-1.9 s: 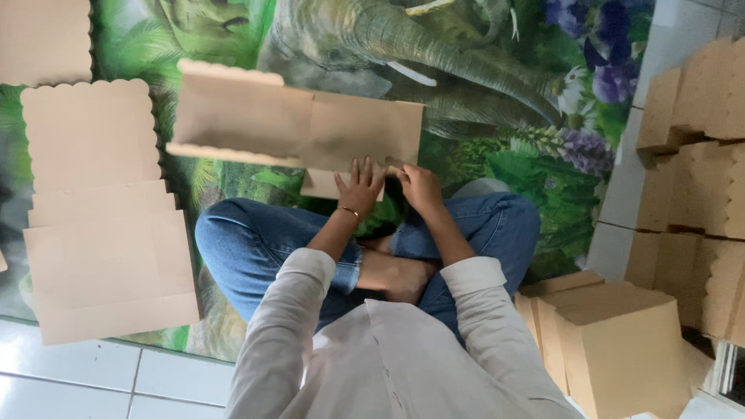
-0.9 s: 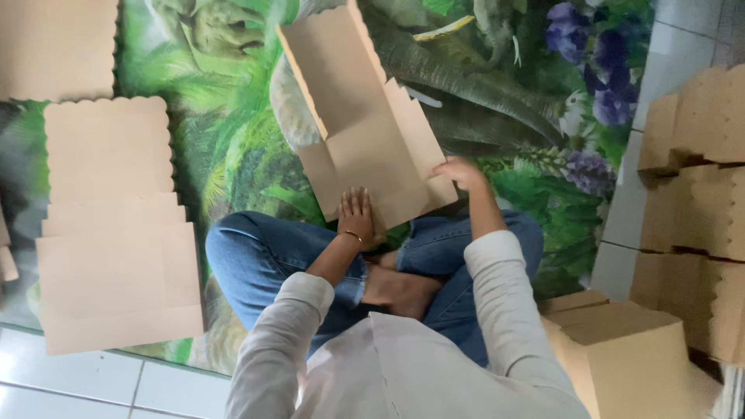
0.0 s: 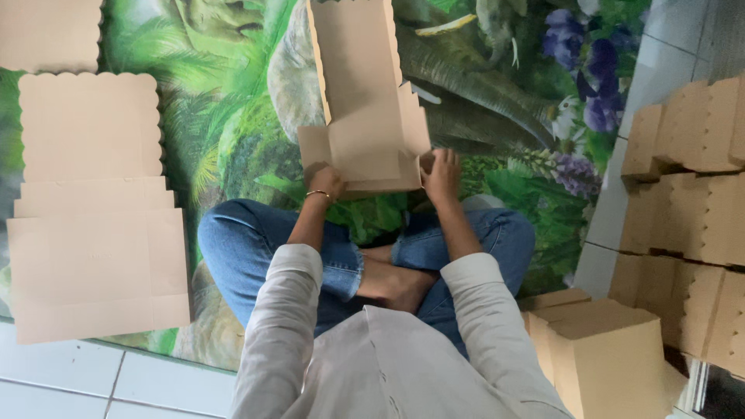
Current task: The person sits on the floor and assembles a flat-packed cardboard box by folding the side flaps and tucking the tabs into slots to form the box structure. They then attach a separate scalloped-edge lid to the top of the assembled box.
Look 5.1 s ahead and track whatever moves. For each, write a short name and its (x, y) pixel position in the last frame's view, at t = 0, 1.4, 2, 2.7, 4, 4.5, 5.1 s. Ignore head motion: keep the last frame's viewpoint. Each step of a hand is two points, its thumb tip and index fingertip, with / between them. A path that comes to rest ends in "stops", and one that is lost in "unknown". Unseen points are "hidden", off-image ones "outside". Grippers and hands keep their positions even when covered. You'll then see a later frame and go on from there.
cardboard box with scalloped lid: (363, 105) (365, 120) stops
left hand: (343, 179)/(338, 182) (400, 212)/(396, 197) (400, 203)/(395, 191) (391, 203)/(383, 205) (385, 198)/(382, 195) (387, 198)/(384, 197) (393, 202)/(390, 198)
right hand: (421, 169)/(435, 154) (405, 173)/(406, 179) (401, 190)/(406, 194) (395, 198)/(396, 202) stops

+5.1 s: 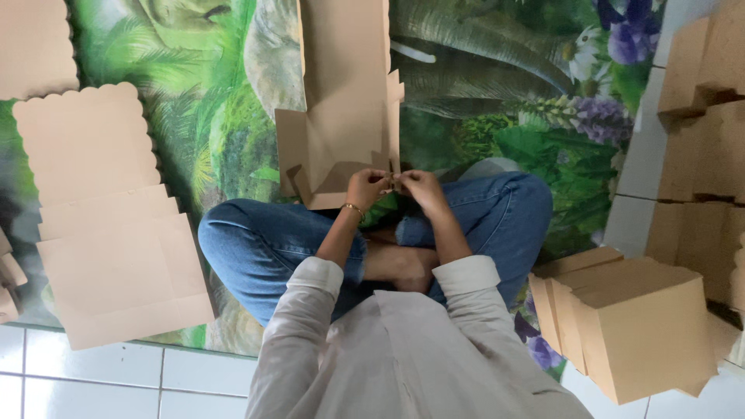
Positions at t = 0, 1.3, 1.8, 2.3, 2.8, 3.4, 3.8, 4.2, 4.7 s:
cardboard box with scalloped lid: (346, 102) (350, 107) (358, 99) (364, 94) (364, 96) (367, 95) (372, 95) stops
left hand: (389, 182)/(386, 177) (318, 177)/(293, 159) (338, 184)/(330, 184) (353, 191)/(344, 194) (359, 188)/(351, 193) (349, 191)/(346, 190) (345, 185)/(339, 189) (353, 186)/(347, 193) (353, 179)/(351, 183)
right hand: (395, 175)/(395, 177) (407, 173)/(422, 167) (351, 191)/(361, 204) (362, 183)/(375, 198) (361, 184)/(374, 195) (361, 186)/(373, 197) (358, 197)/(371, 200) (362, 188)/(374, 196) (364, 187)/(376, 199)

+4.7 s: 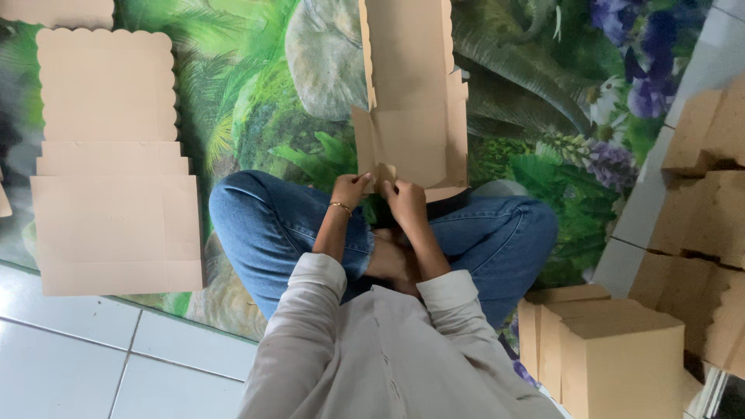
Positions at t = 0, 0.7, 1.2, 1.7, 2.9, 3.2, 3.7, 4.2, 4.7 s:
left hand: (371, 174)/(367, 178) (374, 188)/(367, 184) (359, 179)/(355, 174) (353, 170)/(347, 165) (357, 170)/(354, 171) (365, 170)/(364, 171) (375, 176)/(368, 182) (375, 177)/(370, 181) (375, 182)/(359, 176)
right hand: (385, 182)/(394, 196) (384, 189)/(394, 193) (374, 186)/(381, 188) (371, 185)/(378, 189) (370, 182)/(379, 186) (379, 176)/(381, 178) (379, 178)/(382, 178) (385, 175)/(381, 175) (389, 173)/(388, 169)

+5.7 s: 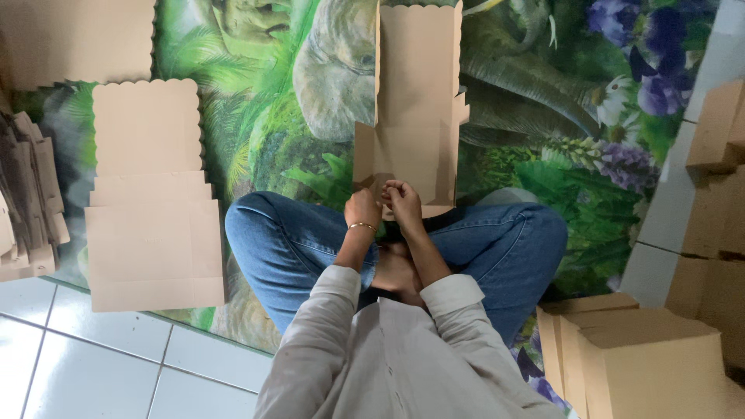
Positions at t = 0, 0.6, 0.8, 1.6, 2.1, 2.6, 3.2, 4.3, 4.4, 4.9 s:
left hand: (375, 204)/(369, 203) (383, 190)/(374, 192) (353, 185)/(340, 175) (380, 191)/(373, 198) (381, 195)/(374, 199) (380, 196)/(378, 200) (385, 192)/(381, 193) (379, 190)/(374, 193) stops
right hand: (389, 188)/(386, 184) (388, 189)/(388, 183) (380, 185)/(386, 193) (381, 193)/(381, 194) (381, 200)/(383, 195) (382, 197)/(385, 194) (378, 196)/(382, 193) (378, 198)/(381, 198) (378, 195)/(379, 196) (382, 200)/(381, 199)

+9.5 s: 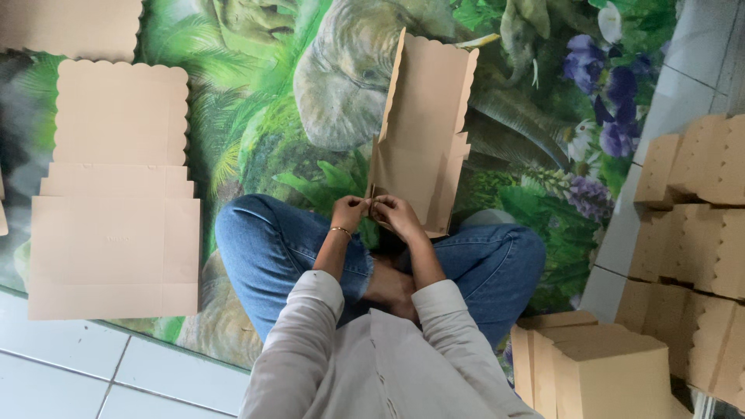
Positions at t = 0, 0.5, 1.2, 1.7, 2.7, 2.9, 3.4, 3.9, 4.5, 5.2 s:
cardboard box with scalloped lid: (420, 137) (412, 137) (412, 138) (413, 137) (416, 162) (410, 170) (415, 154) (407, 152) (396, 140) (389, 143)
left hand: (371, 201)/(365, 201) (376, 200)/(361, 186) (359, 212)/(361, 215) (382, 135)/(368, 130) (374, 155)/(365, 150) (368, 158)/(365, 159) (379, 149)/(348, 124) (380, 146)/(369, 147) (359, 121)/(359, 120) (423, 157)/(417, 158)
right hand: (374, 206)/(372, 202) (371, 208)/(367, 202) (371, 207)/(372, 202) (452, 143)/(451, 148) (437, 179)/(445, 181) (435, 174)/(459, 170) (440, 140)/(443, 146) (435, 142)/(442, 146) (433, 130)/(434, 140) (416, 168)/(428, 147)

